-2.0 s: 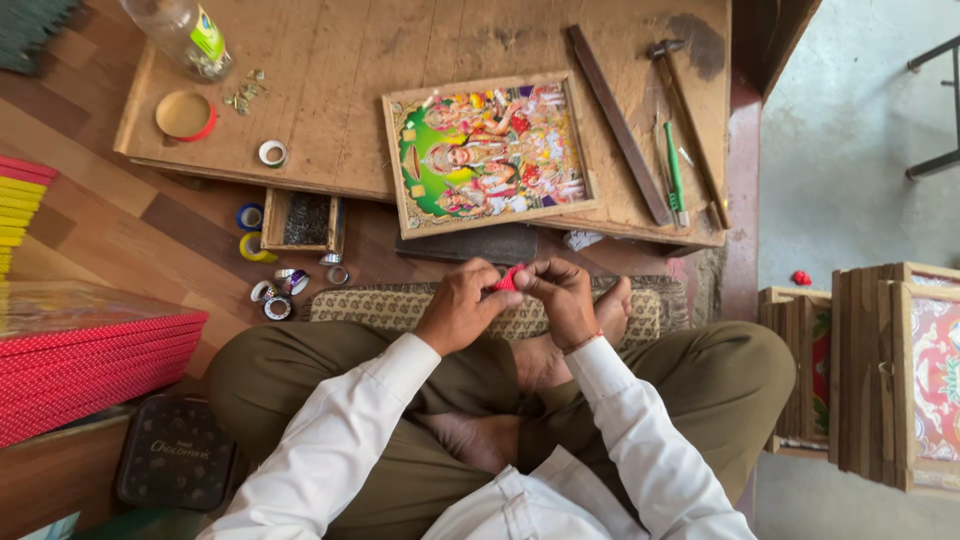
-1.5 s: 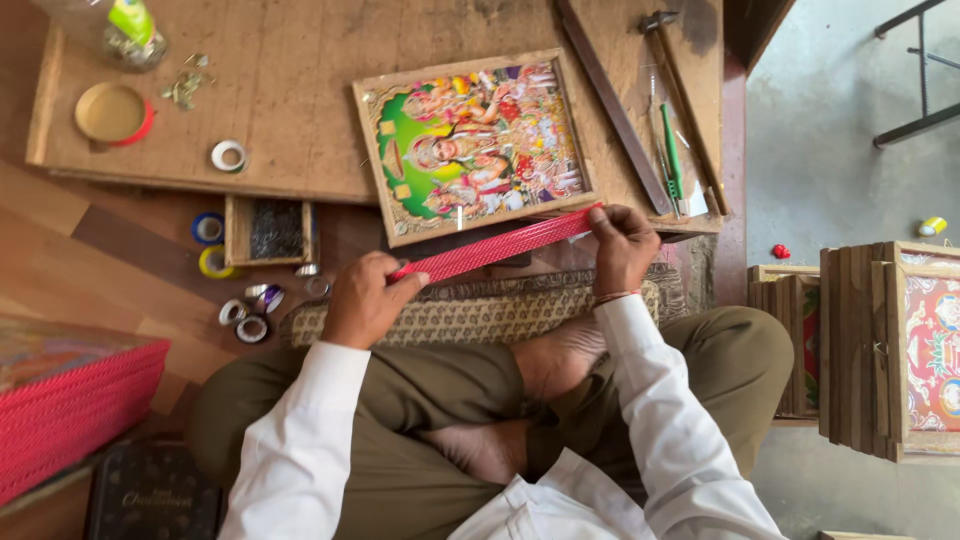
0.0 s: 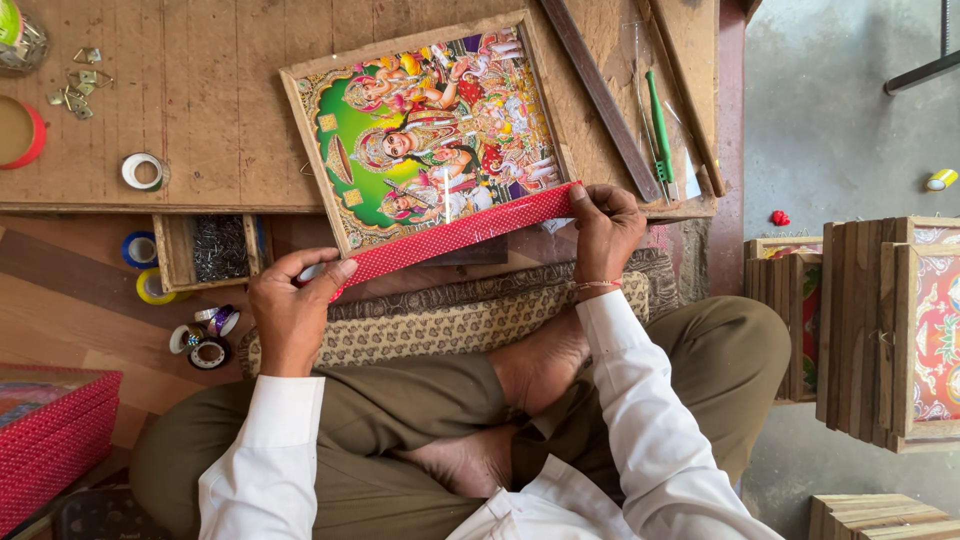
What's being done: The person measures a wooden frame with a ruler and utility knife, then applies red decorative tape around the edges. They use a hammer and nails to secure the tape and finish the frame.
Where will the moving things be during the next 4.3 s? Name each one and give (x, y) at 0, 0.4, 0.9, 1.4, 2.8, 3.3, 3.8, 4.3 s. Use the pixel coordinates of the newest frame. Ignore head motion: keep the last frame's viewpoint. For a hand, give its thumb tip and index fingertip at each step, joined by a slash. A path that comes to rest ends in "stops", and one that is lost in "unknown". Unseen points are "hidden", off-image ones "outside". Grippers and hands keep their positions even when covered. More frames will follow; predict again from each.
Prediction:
red polka-dot tape roll: (318, 276) (320, 280) (326, 270) (326, 268) (349, 260) (343, 264) (352, 260) hidden
left hand: (350, 265)/(336, 255) (354, 268)/(338, 258) (355, 262)/(333, 253) (354, 257)/(337, 252) (368, 236)/(362, 231) (362, 240)/(354, 234) (357, 242)/(323, 205) (383, 247)/(361, 207)
right hand: (576, 187)/(580, 197) (578, 186)/(584, 195) (576, 182)/(584, 192) (576, 182)/(581, 191) (397, 288)/(387, 223) (514, 228)/(555, 168) (548, 180)/(558, 167) (545, 191)/(557, 152)

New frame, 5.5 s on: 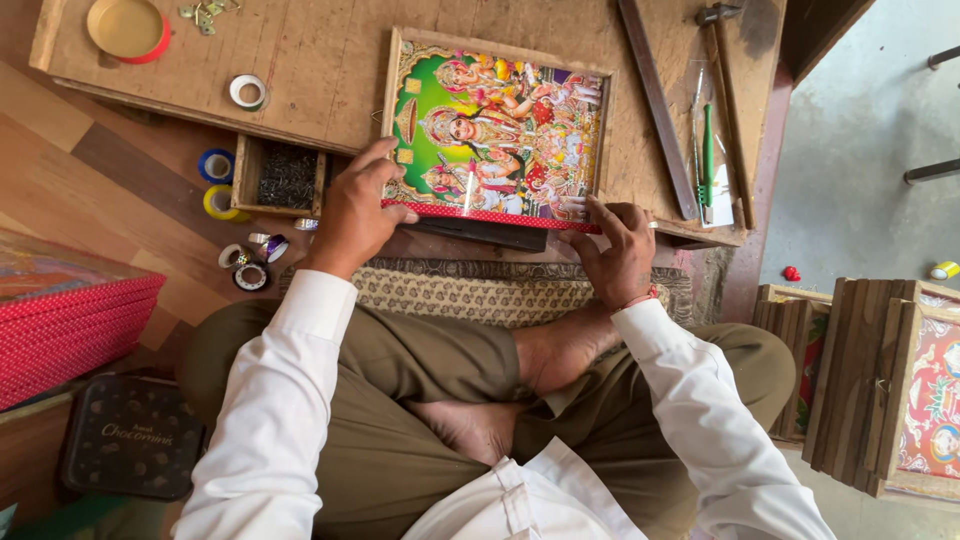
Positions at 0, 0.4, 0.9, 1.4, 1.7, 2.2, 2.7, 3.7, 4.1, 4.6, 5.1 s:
wooden-framed deity picture: (497, 132) (498, 131) (497, 130) (499, 128) (497, 127) (502, 127) (506, 136) (485, 225) (459, 285) (451, 289) (514, 284)
left hand: (416, 219)/(400, 175) (418, 221)/(408, 177) (427, 223)/(407, 167) (451, 219)/(416, 163) (477, 226)/(415, 167) (463, 220)/(418, 163) (406, 160)/(382, 134) (460, 252)/(409, 197) (465, 283)/(463, 281) (372, 270)/(366, 253) (367, 235)/(368, 240)
right hand: (565, 235)/(589, 200) (564, 238)/(586, 197) (560, 238)/(587, 192) (539, 228)/(587, 195) (517, 236)/(592, 193) (519, 228)/(589, 191) (587, 231)/(632, 219) (603, 267)/(597, 246) (560, 277)/(526, 241) (542, 280)/(529, 244) (516, 244)/(532, 234)

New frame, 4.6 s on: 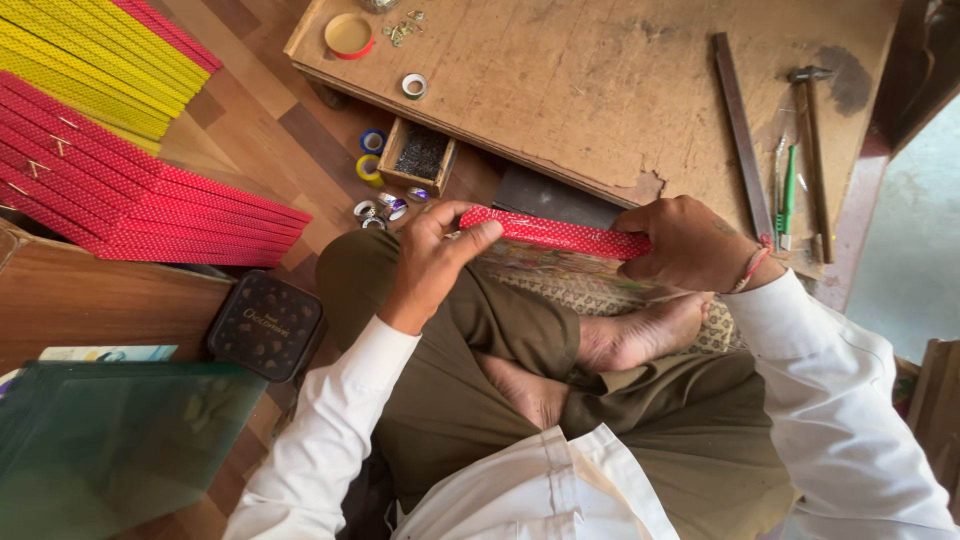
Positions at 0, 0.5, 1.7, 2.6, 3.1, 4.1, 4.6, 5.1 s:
wooden-framed deity picture: (552, 252) (603, 259) (591, 267) (587, 282) (582, 280) (584, 264) (617, 137) (598, 168)
red polka-dot tape roll: (755, 278) (755, 278) (755, 278) (743, 295) (727, 298) hidden hidden (649, 279)
left hand: (495, 224)/(490, 215) (493, 202)/(491, 210) (464, 176)/(464, 176) (731, 315)/(745, 287) (730, 297)/(729, 293) (489, 231)/(485, 213) (520, 196)/(518, 202) (526, 208)/(529, 206)
right hand: (625, 271)/(619, 241) (609, 232)/(623, 230) (573, 253)/(574, 235) (769, 280)/(754, 266) (748, 283)/(734, 269) (667, 262)/(707, 227) (710, 156)/(711, 151) (668, 242)/(647, 244)

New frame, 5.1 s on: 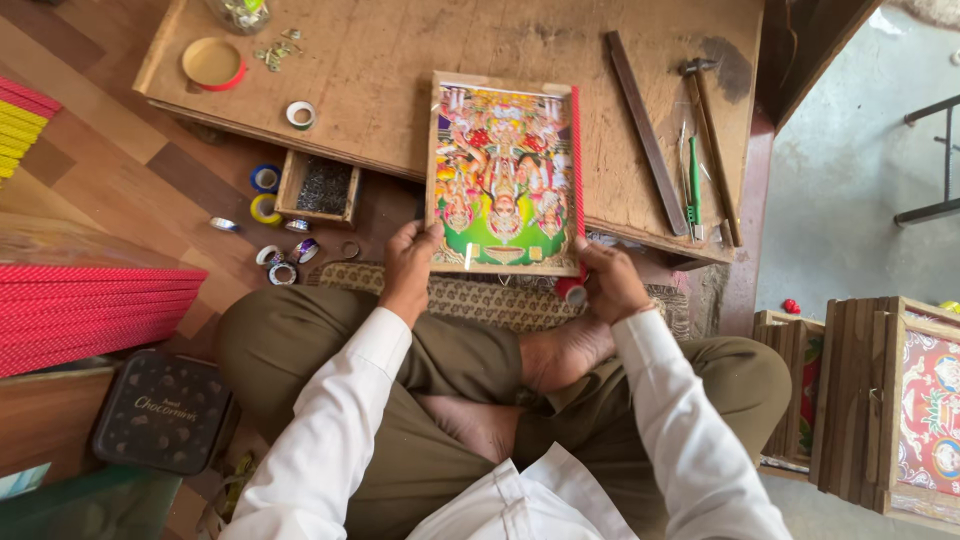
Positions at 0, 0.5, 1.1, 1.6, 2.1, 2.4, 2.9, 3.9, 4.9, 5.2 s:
red polka-dot tape roll: (571, 291) (571, 291) (554, 279) (396, 270) (406, 264) (403, 263) (403, 259) (402, 253) (511, 398) (541, 417)
left hand: (438, 224)/(442, 220) (445, 231)/(422, 213) (545, 306)/(550, 289) (412, 277)/(397, 271) (428, 264)/(415, 249) (426, 266)/(411, 253) (426, 257)/(415, 250) (425, 249)/(413, 251) (512, 432)/(515, 397) (538, 452)/(558, 418)
right hand: (583, 240)/(565, 243) (584, 229)/(567, 232) (562, 241)/(553, 240) (565, 240)/(558, 240) (593, 254)/(591, 237) (570, 279)/(581, 253) (573, 268)/(578, 263) (573, 265)/(577, 249) (577, 253)/(571, 244) (571, 256)/(565, 242)

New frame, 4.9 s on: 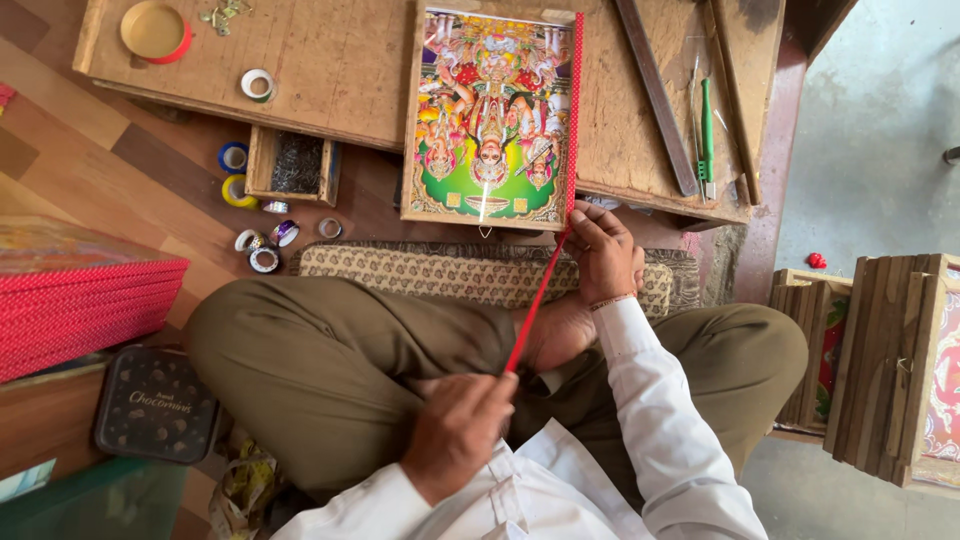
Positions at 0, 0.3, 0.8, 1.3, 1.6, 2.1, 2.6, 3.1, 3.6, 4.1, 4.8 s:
wooden-framed deity picture: (492, 117) (490, 116) (472, 111) (475, 111) (476, 112) (486, 115) (489, 118) (496, 124) (508, 132) stops
red polka-dot tape roll: (504, 380) (538, 395) (532, 400) (515, 371) (453, 307) (366, 217) (368, 221) (381, 234) (392, 245) (393, 239) (393, 231)
left hand: (507, 412)/(510, 377) (536, 429)/(557, 395) (536, 439)/(550, 411) (495, 412)/(505, 363) (401, 351)/(400, 306) (396, 221)/(381, 203) (393, 220)/(385, 204) (402, 226)/(393, 218) (410, 237)/(404, 229) (411, 231)/(404, 225) (410, 223)/(397, 226)
right hand: (579, 215)/(573, 204) (572, 218)/(565, 203) (541, 214)/(534, 203) (541, 224)/(532, 215) (532, 221)/(552, 189) (560, 216)/(565, 189) (562, 224)/(568, 202) (553, 80)/(599, 1) (563, 97)/(594, 25) (558, 99)/(583, 19) (566, 94)/(584, 26)

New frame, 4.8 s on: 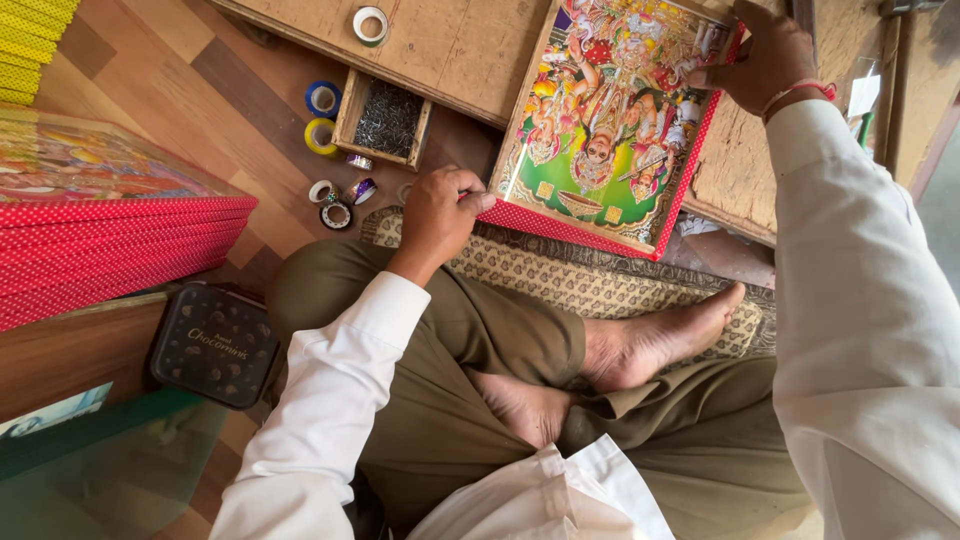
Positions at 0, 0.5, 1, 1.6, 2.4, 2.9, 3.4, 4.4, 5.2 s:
wooden-framed deity picture: (615, 117) (613, 118) (614, 121) (609, 116) (612, 107) (612, 107) (623, 97) (647, 123) (645, 203)
red polka-dot tape roll: (474, 202) (473, 199) (473, 200) (476, 199) (474, 190) (474, 193) (494, 206) (544, 261) hidden
left hand: (494, 197)/(479, 198) (493, 193)/(475, 197) (494, 193)/(475, 199) (491, 192)/(474, 192) (495, 182)/(478, 183) (492, 186)/(478, 186) (514, 194)/(502, 196) (538, 209)/(515, 191) (585, 229)/(583, 235)
right hand: (688, 83)/(731, 8) (686, 82)/(719, 16) (688, 83)/(725, 13) (680, 81)/(719, 51) (648, 250)/(660, 245) (659, 242)/(671, 233) (647, 197)/(664, 210) (608, 230)/(611, 216) (803, 295)/(790, 226)

